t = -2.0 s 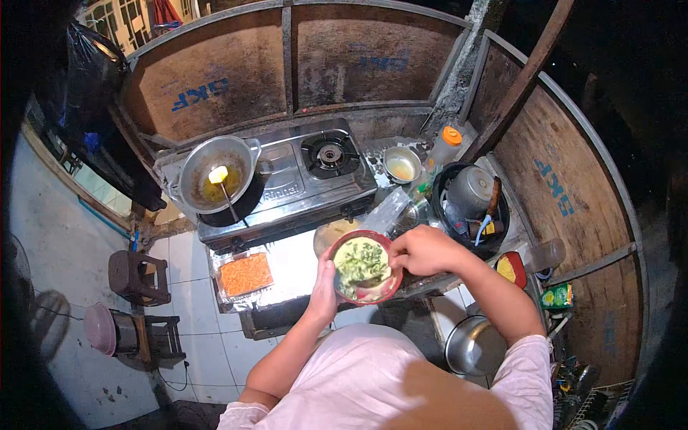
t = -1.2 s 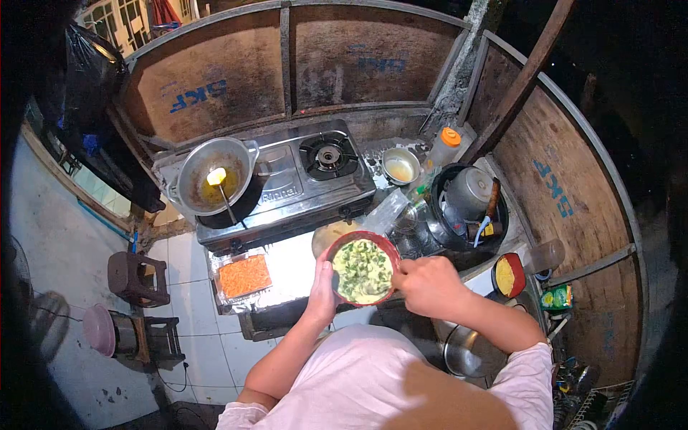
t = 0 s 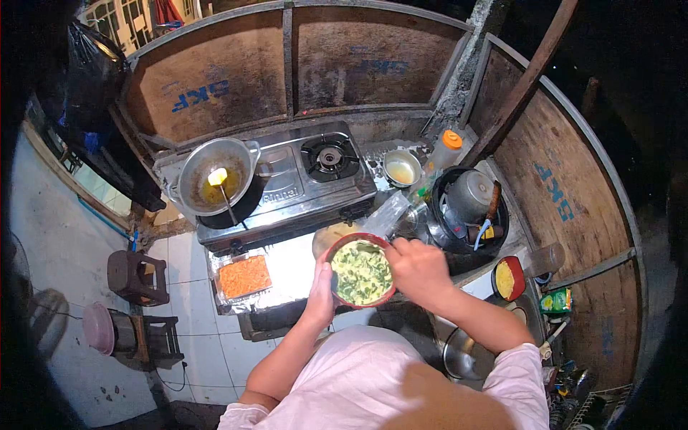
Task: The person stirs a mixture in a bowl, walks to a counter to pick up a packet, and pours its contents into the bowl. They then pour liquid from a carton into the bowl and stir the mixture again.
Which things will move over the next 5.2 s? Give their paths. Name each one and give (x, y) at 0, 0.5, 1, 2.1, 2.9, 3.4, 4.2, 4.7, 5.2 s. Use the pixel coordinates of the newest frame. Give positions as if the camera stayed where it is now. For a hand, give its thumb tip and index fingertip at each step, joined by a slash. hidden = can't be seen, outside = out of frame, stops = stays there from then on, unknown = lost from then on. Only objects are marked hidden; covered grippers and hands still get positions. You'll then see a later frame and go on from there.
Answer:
metal spoon: (382, 250) (364, 269) (375, 247) (367, 270) (382, 279) (384, 256) (373, 269) (379, 287) (383, 278)
right hand: (397, 263)/(394, 259) (387, 269)/(382, 266) (394, 259)/(390, 252) (387, 265)/(380, 261) (398, 281)/(390, 276) (409, 271)/(404, 263) (390, 259)/(388, 257) (395, 289)/(391, 286) (398, 278)/(398, 275)

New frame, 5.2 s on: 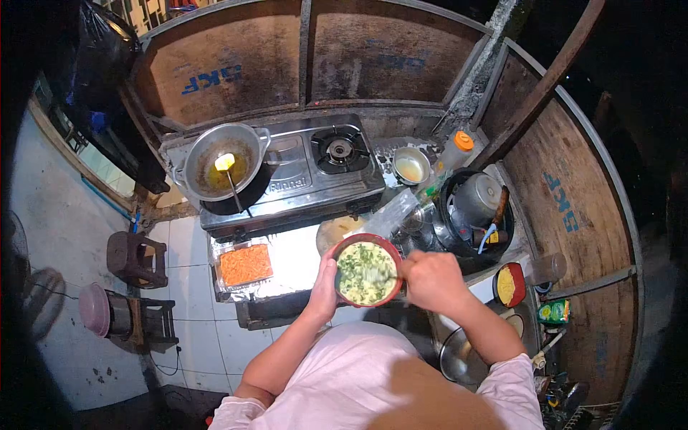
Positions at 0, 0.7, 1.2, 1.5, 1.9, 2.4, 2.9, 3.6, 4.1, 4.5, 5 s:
red bowl of green-yellow mixture: (367, 271) (367, 272) (364, 272) (370, 272) (381, 283) (384, 332) (333, 375) outside outside outside outside
metal spoon: (390, 276) (382, 247) (364, 270) (374, 250) (381, 275) (371, 339) (328, 416) hidden hidden hidden outside
left hand: (328, 258)/(342, 246) (332, 258)/(343, 244) (334, 252)/(349, 242) (342, 247)/(355, 241) (366, 250)/(381, 252) (380, 295)/(394, 297) (331, 353)/(345, 353) outside outside outside outside
right hand: (405, 278)/(405, 274) (402, 260)/(399, 253) (392, 269)/(385, 263) (400, 265)/(391, 257) (394, 298)/(391, 284) (364, 363)/(375, 354) (317, 428)/(330, 424) outside (193, 405)/(188, 413) (211, 397)/(206, 392) (211, 416)/(207, 408)

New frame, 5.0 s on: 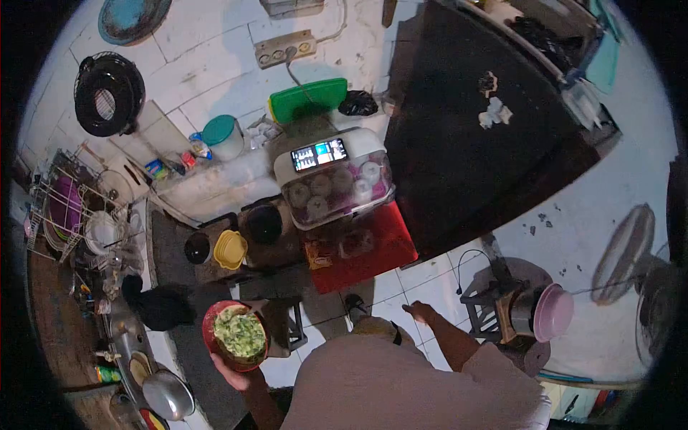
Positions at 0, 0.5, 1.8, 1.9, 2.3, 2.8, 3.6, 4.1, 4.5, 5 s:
red bowl of green-yellow mixture: (235, 335) (240, 333) (201, 368) (200, 365) (172, 347) (158, 330) (143, 331) (162, 372) (173, 395) (173, 398)
metal spoon: (256, 309) (251, 308) (206, 340) (206, 336) (174, 321) (160, 308) (137, 307) (145, 346) (151, 371) (151, 375)
clear packet with pink-red label: hidden hidden hidden hidden hidden hidden (171, 189) (119, 307) (117, 382) (140, 396)
left hand: (209, 357)/(216, 332) (221, 355)/(222, 337) (187, 392)/(185, 373) (188, 389)/(187, 371) (159, 368)/(164, 356) (147, 347)/(151, 342) (140, 358)/(141, 347) (170, 403)/(167, 393) (186, 423)/(183, 415) unknown
right hand: (405, 308)/(411, 311) (357, 268)/(356, 268) (327, 288)/(329, 283) (317, 281)/(320, 276) (211, 209)/(215, 203) (179, 158)/(177, 156) (171, 193)/(167, 191) (105, 293)/(109, 303) (118, 383)/(116, 382) (133, 387)/(131, 388)

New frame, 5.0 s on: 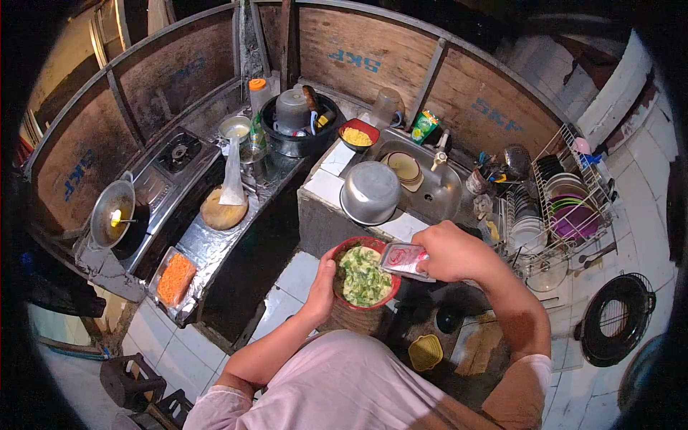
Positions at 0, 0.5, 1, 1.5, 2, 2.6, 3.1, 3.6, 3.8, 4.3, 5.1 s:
red bowl of green-yellow mixture: (371, 274) (368, 273) (368, 274) (366, 275) (365, 273) (364, 272) (367, 272) (369, 272) (369, 272) (393, 275) (424, 279)
clear packet with pink-red label: (406, 260) (394, 256) (384, 253) (380, 248) (402, 256) (393, 260) (403, 248) (401, 239) (403, 248) (409, 272) (512, 340)
right hand: (421, 268)/(420, 254) (412, 259)/(411, 250) (396, 257)/(401, 249) (393, 252)/(401, 242) (414, 265)/(413, 253) (405, 271)/(402, 255) (411, 258)/(411, 242) (411, 244)/(408, 234) (414, 259)/(413, 244) (419, 281)/(417, 271) (506, 336)/(507, 333)

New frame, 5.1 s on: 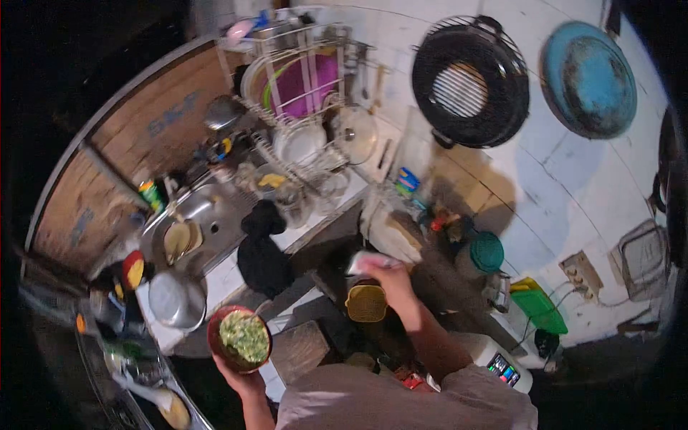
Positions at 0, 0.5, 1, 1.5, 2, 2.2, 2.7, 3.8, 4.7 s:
red bowl of green-yellow mixture: (240, 338) (260, 319) (274, 311) (267, 319) (269, 319) (273, 316) (272, 321) (258, 336) (239, 372)
metal spoon: hidden hidden (288, 292) (280, 300) (284, 300) (289, 297) (289, 304) (284, 315) (268, 356)
clear packet with pink-red label: (372, 263) (404, 202) stops
blue and white plastic packet: (457, 228) (457, 228) (457, 228) (457, 228) (457, 228) (457, 228) (457, 231) (429, 234) (236, 335)
left hand: (213, 357)/(218, 336) (232, 332)/(239, 316) (267, 320)/(250, 304) (240, 331)/(247, 316) (242, 329)/(250, 314) (247, 327)/(248, 311) (244, 334)/(249, 315) (226, 348)/(234, 325) (202, 381)/(210, 356)
right hand: (362, 268)/(361, 261) (402, 199)/(403, 202) (403, 196)/(419, 205) (406, 199)/(408, 203) (402, 203)/(413, 202) (412, 233)/(424, 231) (452, 223)/(455, 224) (417, 240)/(438, 229) (245, 321)/(209, 320)

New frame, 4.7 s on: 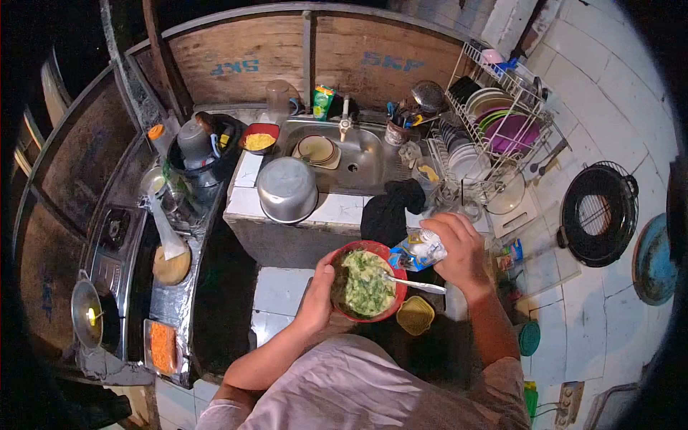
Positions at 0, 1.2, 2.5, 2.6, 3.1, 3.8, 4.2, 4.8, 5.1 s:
red bowl of green-yellow mixture: (367, 282) hidden (388, 280) (397, 281) (430, 284) (431, 279) (427, 283) (431, 279) (442, 278)
metal spoon: (413, 284) hidden (426, 285) (432, 286) (459, 296) (464, 291) (453, 294) (450, 285) (458, 284)
blue and white plastic packet: (419, 249) (406, 249) (450, 259) (457, 262) (489, 274) (471, 269) (486, 277) (494, 313) (508, 308)
right hand: (437, 244)/(426, 223) (427, 245)/(410, 223) (441, 269)/(449, 244) (448, 273)/(456, 248) (493, 284)/(501, 257) (481, 275)/(481, 248) (480, 287)/(491, 267) (488, 311)/(492, 313) (507, 306)/(515, 310)

